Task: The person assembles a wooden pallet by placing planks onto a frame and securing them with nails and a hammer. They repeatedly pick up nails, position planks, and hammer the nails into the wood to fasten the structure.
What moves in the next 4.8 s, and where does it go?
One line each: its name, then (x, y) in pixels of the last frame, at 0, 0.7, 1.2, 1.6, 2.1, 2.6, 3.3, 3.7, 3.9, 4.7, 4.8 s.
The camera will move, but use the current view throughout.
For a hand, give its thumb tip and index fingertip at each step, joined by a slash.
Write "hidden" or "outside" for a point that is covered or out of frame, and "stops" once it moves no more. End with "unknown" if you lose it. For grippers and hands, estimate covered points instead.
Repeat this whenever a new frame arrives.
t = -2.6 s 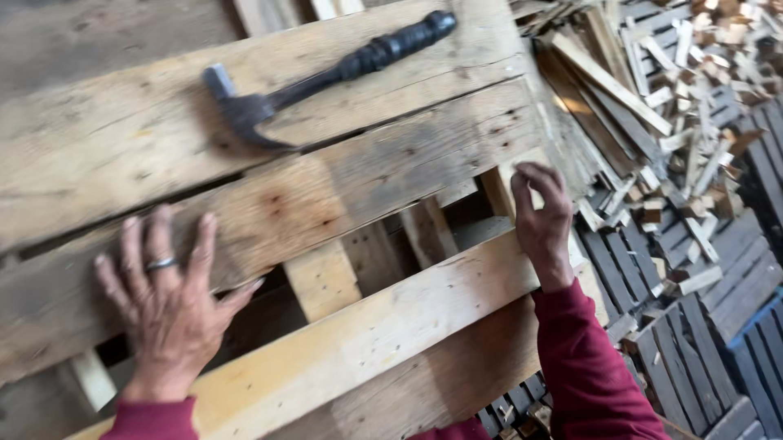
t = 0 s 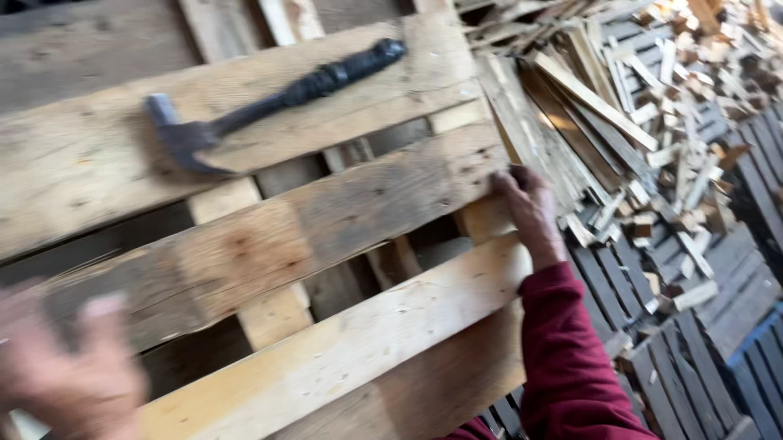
pale yellowish plank: (308, 368) (308, 368) (284, 364) (279, 341) (284, 336) (287, 312) (277, 304) (272, 318) (279, 339) (265, 352) (268, 353)
left hand: (206, 282)/(155, 275) (417, 244)/(416, 175) (374, 384)/(364, 315) (387, 350)/(378, 291) (378, 344)/(354, 278) (254, 381)/(181, 325) (276, 429)/(225, 399) (249, 393)/(217, 315) (245, 420)/(217, 337) (381, 351)/(371, 282) (365, 354)/(364, 283)
right hand: (502, 178)/(507, 171) (486, 186)/(486, 173) (525, 268)/(519, 257) (520, 249)/(514, 243) (523, 248)/(516, 238) (518, 238)/(511, 227) (520, 240)/(514, 223) (526, 244)/(521, 229) (524, 238)/(521, 225) (514, 246)/(509, 236) (526, 250)/(515, 240)

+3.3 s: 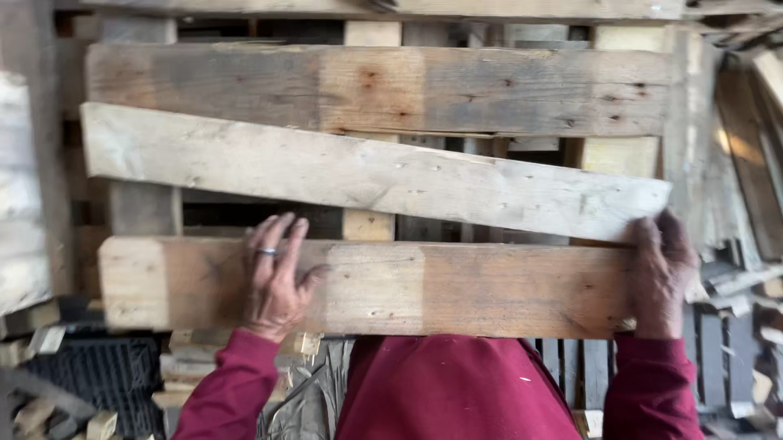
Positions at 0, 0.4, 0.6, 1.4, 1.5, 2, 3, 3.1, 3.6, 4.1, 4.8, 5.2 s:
pale yellowish plank: (369, 175) (365, 182) (363, 203) (355, 202) (358, 204) (363, 198) (368, 202) (368, 200) (375, 199) (376, 199) (368, 191) (361, 199)
thin wood splinter: hidden hidden hidden hidden hidden hidden hidden hidden (528, 176) (510, 176) hidden hidden
left hand: (328, 264)/(302, 218) (320, 228)/(325, 144) (308, 247)/(317, 163) (440, 255)/(463, 182) (425, 251)/(455, 183) (445, 246)/(452, 163) (507, 202)/(496, 170) (511, 180)/(495, 176) (527, 174)/(508, 174) (504, 251)/(514, 181) (454, 221)/(455, 164) (433, 256)/(444, 173)
right hand: (645, 222)/(647, 205) (651, 227)/(652, 214) (652, 221)/(654, 211) (634, 224)/(632, 216) (648, 230)/(639, 220) (630, 226)/(636, 217) (632, 226)/(626, 221) (632, 226)/(626, 221) (629, 227)/(623, 223) (632, 226)/(629, 224) (645, 215)/(649, 202) (641, 230)/(631, 219)

